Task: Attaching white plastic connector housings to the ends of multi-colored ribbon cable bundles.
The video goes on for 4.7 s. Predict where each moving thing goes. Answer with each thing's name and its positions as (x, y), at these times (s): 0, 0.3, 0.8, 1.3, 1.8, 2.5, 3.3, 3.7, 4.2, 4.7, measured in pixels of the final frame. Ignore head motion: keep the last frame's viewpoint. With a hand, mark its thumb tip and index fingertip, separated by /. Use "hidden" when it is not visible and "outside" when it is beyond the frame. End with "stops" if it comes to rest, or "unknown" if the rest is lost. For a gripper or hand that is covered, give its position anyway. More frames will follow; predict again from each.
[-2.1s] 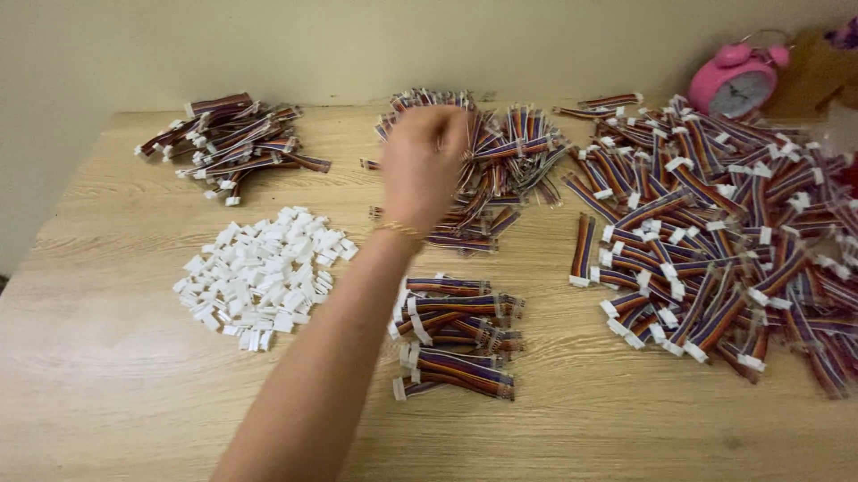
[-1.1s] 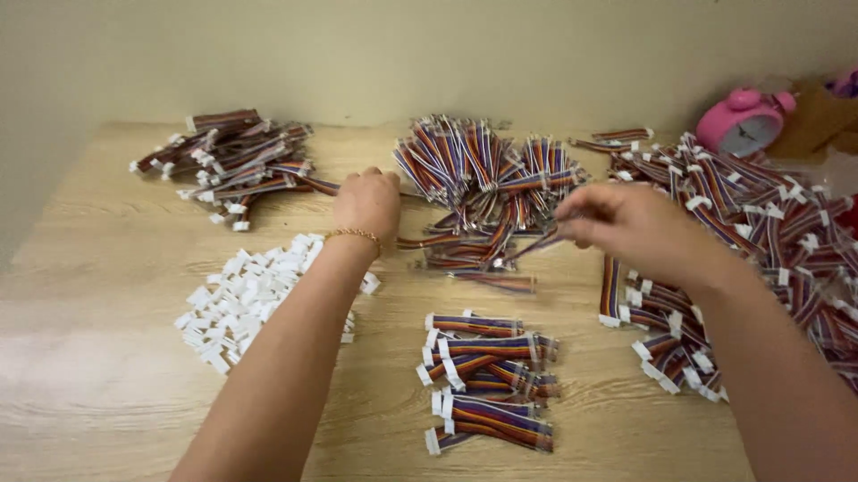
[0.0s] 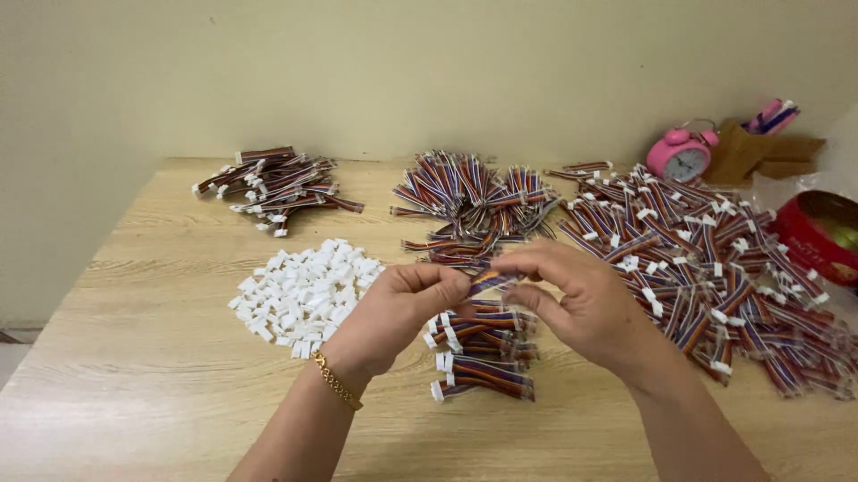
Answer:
multi-colored ribbon cable: (488, 280) (471, 250) (446, 255) (443, 256) (451, 254) (443, 268) (460, 281) stops
left hand: (464, 282)/(475, 292) (418, 254)/(447, 258) (465, 268)/(469, 269) (450, 273)/(459, 280) (416, 235)/(431, 243) (431, 243)/(435, 258) (448, 265)/(451, 270) (452, 261)/(455, 273) (452, 264)/(453, 262) (444, 255)/(454, 257)
right hand: (506, 292)/(492, 265) (513, 248)/(500, 253) (469, 287)/(463, 283) (470, 286)/(462, 289) (474, 272)/(472, 277) (472, 290)/(473, 293) (477, 288)/(469, 285) (472, 289)/(464, 292) (473, 294)/(467, 294) (468, 295)/(460, 300)

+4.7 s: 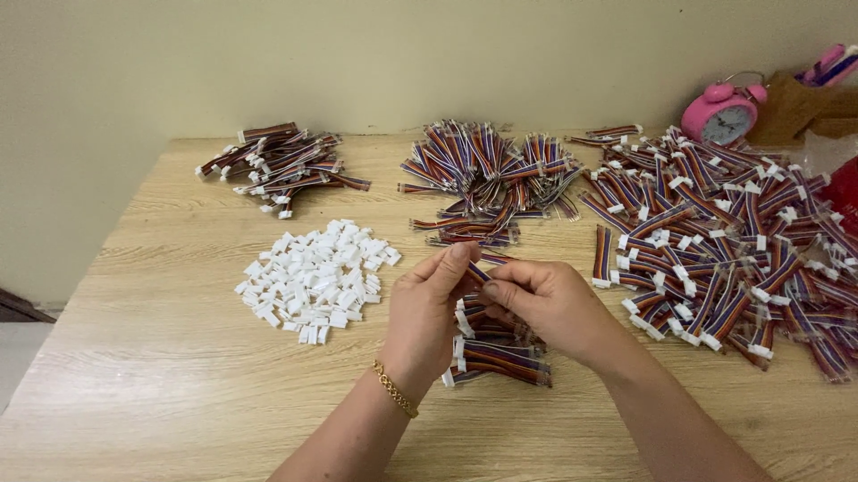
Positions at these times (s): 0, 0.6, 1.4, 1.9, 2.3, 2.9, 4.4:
multi-colored ribbon cable: (477, 274) (480, 264) (485, 269) (488, 269) (478, 273) (478, 266) (488, 302)
left hand: (463, 245)/(474, 246) (490, 271)/(497, 270) (478, 257)/(482, 256) (474, 262)/(476, 265) (475, 265)/(477, 271) (396, 270)/(395, 270) (454, 298)/(465, 279)
right hand: (489, 288)/(480, 293) (494, 281)/(482, 288) (495, 282)/(484, 289) (504, 282)/(490, 290) (492, 282)/(478, 286) (491, 272)/(488, 288) (506, 312)/(501, 327)

